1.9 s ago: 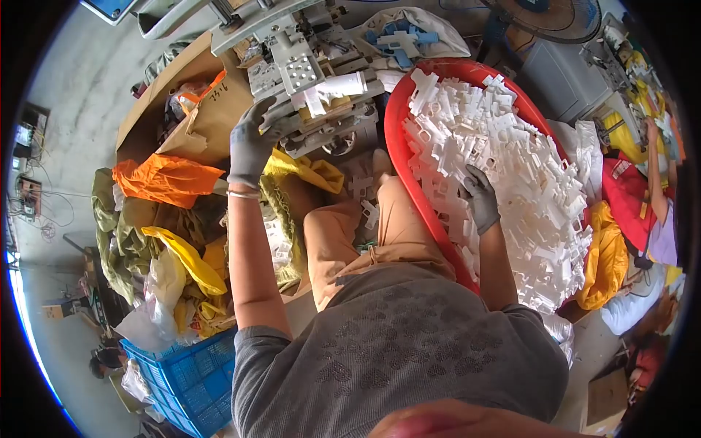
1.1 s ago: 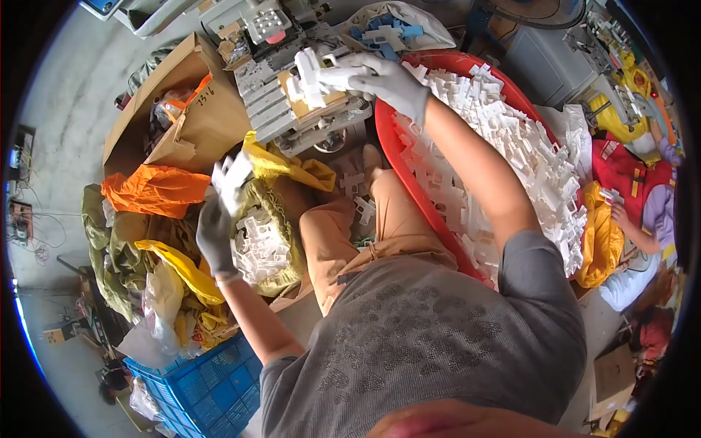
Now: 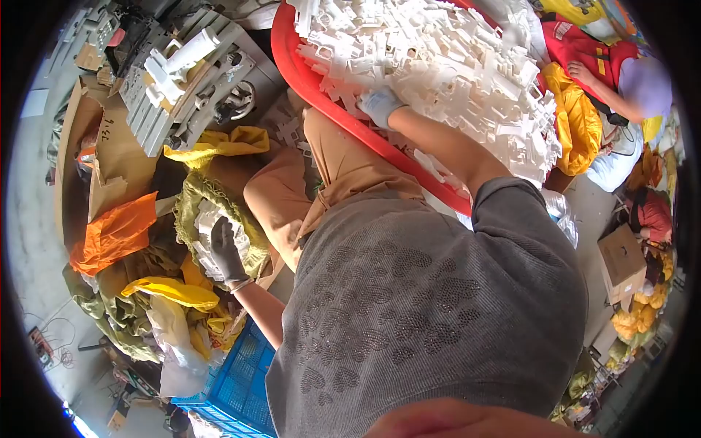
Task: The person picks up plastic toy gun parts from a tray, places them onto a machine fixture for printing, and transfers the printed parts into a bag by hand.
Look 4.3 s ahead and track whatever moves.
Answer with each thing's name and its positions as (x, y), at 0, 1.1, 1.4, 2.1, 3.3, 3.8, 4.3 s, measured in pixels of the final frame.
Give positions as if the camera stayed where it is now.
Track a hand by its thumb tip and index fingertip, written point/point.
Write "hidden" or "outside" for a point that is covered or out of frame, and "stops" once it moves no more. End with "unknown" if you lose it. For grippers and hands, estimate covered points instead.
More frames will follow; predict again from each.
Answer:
white plastic toy gun part: (175, 66) (175, 66) (175, 66) (140, 179) hidden hidden hidden
white plastic toy gun part: hidden hidden (381, 32) (182, 50) (178, 67) stops
left hand: (224, 224)/(223, 218) (212, 219)/(210, 213) (144, 160)/(137, 154) (152, 209)/(140, 205) (229, 218)/(227, 211) (234, 217)/(230, 208) (215, 221)/(212, 214)
right hand: (374, 110)/(367, 103) (389, 70)/(383, 61) (404, 40)/(398, 20) (214, 30)/(205, 24) (360, 82)/(355, 66) (354, 84)/(349, 82) (361, 73)/(357, 62)

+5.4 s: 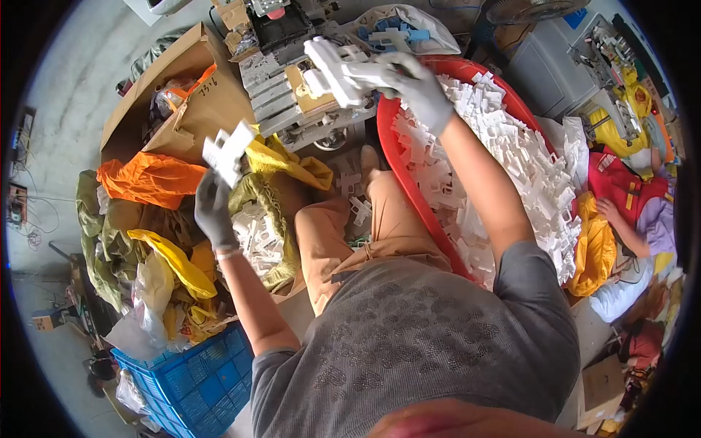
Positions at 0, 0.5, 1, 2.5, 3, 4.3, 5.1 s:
white plastic toy gun part: (342, 72) (322, 80) (322, 80) (322, 80) (322, 80) (229, 174) hidden
left hand: (221, 181)/(213, 173) (254, 223)/(253, 219) (281, 228)/(279, 223) (308, 219)/(306, 212) (296, 195)/(296, 187) (225, 199)/(218, 193) (279, 251)/(280, 248)
right hand: (383, 78)/(379, 63) (368, 65)/(367, 59) (419, 148)/(422, 144) (450, 168)/(456, 162) (435, 178)/(434, 161) (468, 183)/(464, 165) (460, 191)/(463, 168)

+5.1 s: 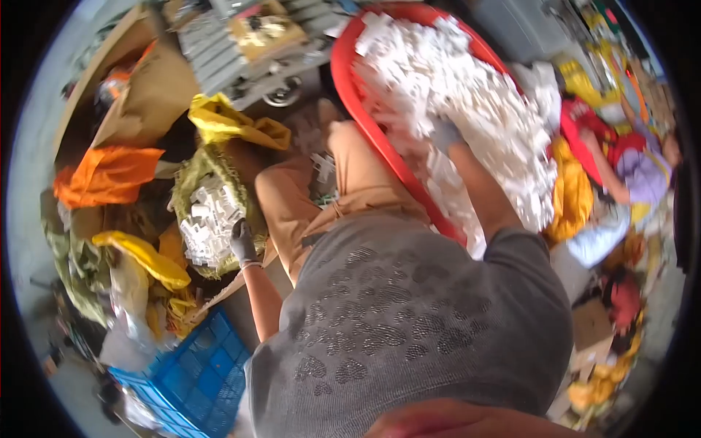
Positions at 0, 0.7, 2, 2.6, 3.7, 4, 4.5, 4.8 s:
white plastic toy gun part: hidden (424, 88) (269, 25) (269, 25) (269, 25) (269, 25) (271, 23) (174, 83)
white plastic toy gun part: hidden hidden hidden hidden (412, 117) (422, 101) (407, 36) (278, 11)
left hand: (243, 222)/(244, 219) (258, 204)/(256, 199) (289, 199)/(284, 197) (288, 194)/(282, 194) (283, 195)/(282, 191) (243, 171)/(243, 163) (244, 47)/(234, 30) (169, 119)/(157, 112)
right hand: (428, 136)/(430, 112) (435, 95)/(431, 86) (543, 132)/(552, 135) (469, 102)/(478, 97) (436, 138)/(429, 114) (438, 125)/(437, 100) (419, 63)/(416, 41) (315, 21)/outside

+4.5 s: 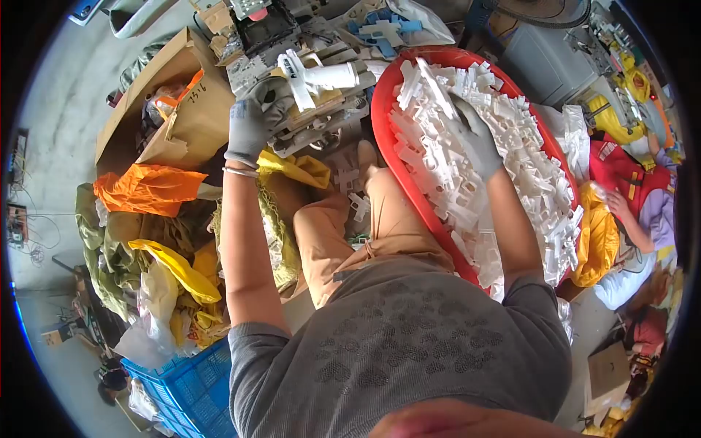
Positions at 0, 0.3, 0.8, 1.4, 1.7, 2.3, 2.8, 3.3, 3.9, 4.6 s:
white plastic toy gun part: (312, 79) (223, 128) (228, 226) hidden hidden hidden hidden hidden hidden hidden
white plastic toy gun part: (438, 93) (318, 67) (311, 82) (311, 82) (311, 82) (311, 82) (254, 96) (227, 228) hidden hidden
white plastic toy gun part: hidden hidden hidden (413, 174) (417, 174) (419, 165) (370, 79) (309, 80) stops
left hand: (287, 101)/(278, 83) (218, 160)/(207, 151) (230, 248)/(224, 245) (262, 235)/(260, 229) (269, 233)/(268, 228) (257, 133)/(250, 119) (240, 133)/(227, 123) (226, 250)/(220, 248) (260, 234)/(258, 229) (265, 235)/(263, 228)
right hand: (448, 122)/(447, 98) (352, 81)/(337, 58) (400, 98)/(390, 76) (439, 161)/(433, 151) (421, 185)/(414, 167) (424, 183)/(422, 167) (398, 104)/(393, 77) (361, 82)/(352, 66) (447, 161)/(437, 143) (432, 168)/(428, 141)

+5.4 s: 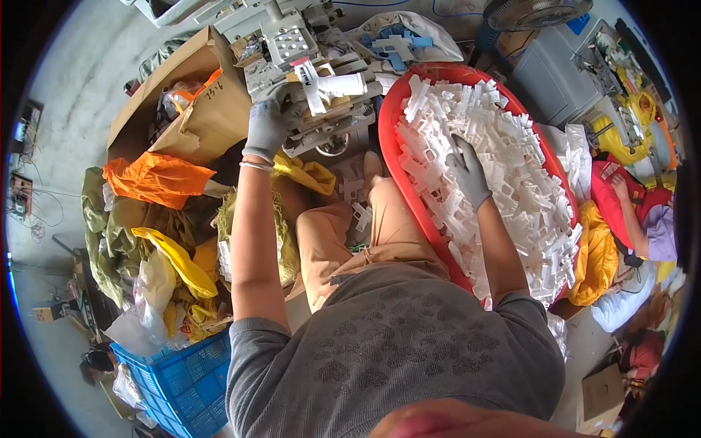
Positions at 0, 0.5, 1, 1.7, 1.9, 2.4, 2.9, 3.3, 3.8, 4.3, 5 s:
white plastic toy gun part: (325, 87) (225, 177) hidden hidden hidden hidden hidden hidden hidden hidden hidden
white plastic toy gun part: (447, 138) (325, 83) (323, 88) (323, 88) (323, 88) (323, 88) (326, 88) (274, 103) (233, 223) hidden hidden
white plastic toy gun part: hidden hidden hidden (434, 156) (442, 158) (436, 166) (451, 150) (358, 79) (324, 89) stops
left hand: (300, 100)/(294, 83) (219, 202)/(213, 197) (263, 222)/(263, 216) (285, 229)/(285, 224) (288, 225)/(288, 220) (269, 195)/(269, 185) (299, 104)/(291, 88) (256, 135)/(245, 123) (224, 243)/(218, 241) (274, 232)/(272, 226) (274, 217)/(272, 210)
right hand: (449, 156)/(453, 136) (349, 93)/(331, 74) (407, 101)/(398, 84) (447, 170)/(443, 167) (458, 164)/(451, 153) (447, 183)/(448, 164) (455, 165)/(455, 145) (389, 103)/(385, 77) (386, 88)/(379, 77) (432, 178)/(426, 170) (441, 180)/(441, 165)

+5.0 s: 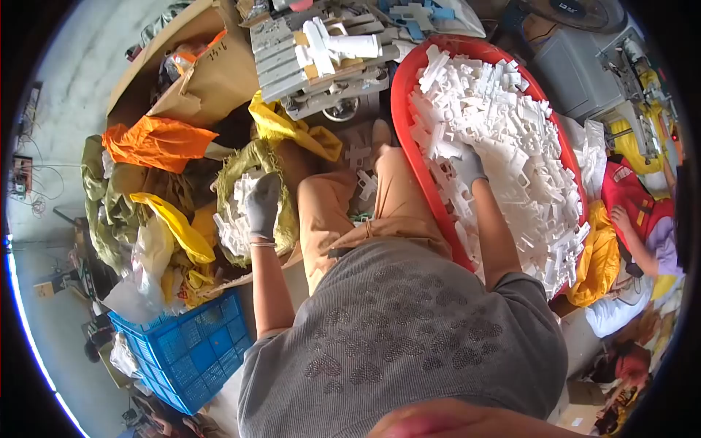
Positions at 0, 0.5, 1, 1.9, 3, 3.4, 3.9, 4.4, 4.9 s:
white plastic toy gun part: (442, 145) (447, 132) (458, 112) (331, 44) (326, 40) stops
green woven sack: (252, 206) (252, 206) (252, 206) (252, 206) (252, 206) (252, 206) (266, 208) (267, 208) (261, 209)
left hand: (274, 182)/(273, 175) (277, 85)/(269, 69) (303, 60)/(291, 41) (256, 223)/(249, 223) (223, 223)/(220, 229) (225, 223)/(221, 221) (222, 224)/(220, 222) (225, 218)/(224, 215) (217, 224)/(217, 222)
right hand: (453, 156)/(454, 141) (460, 153)/(461, 138) (469, 131)/(466, 114) (361, 51)/(336, 37) (389, 213)/(387, 207) (379, 206)/(377, 200) (382, 205)/(379, 199) (382, 209)/(383, 201) (375, 208)/(375, 201)

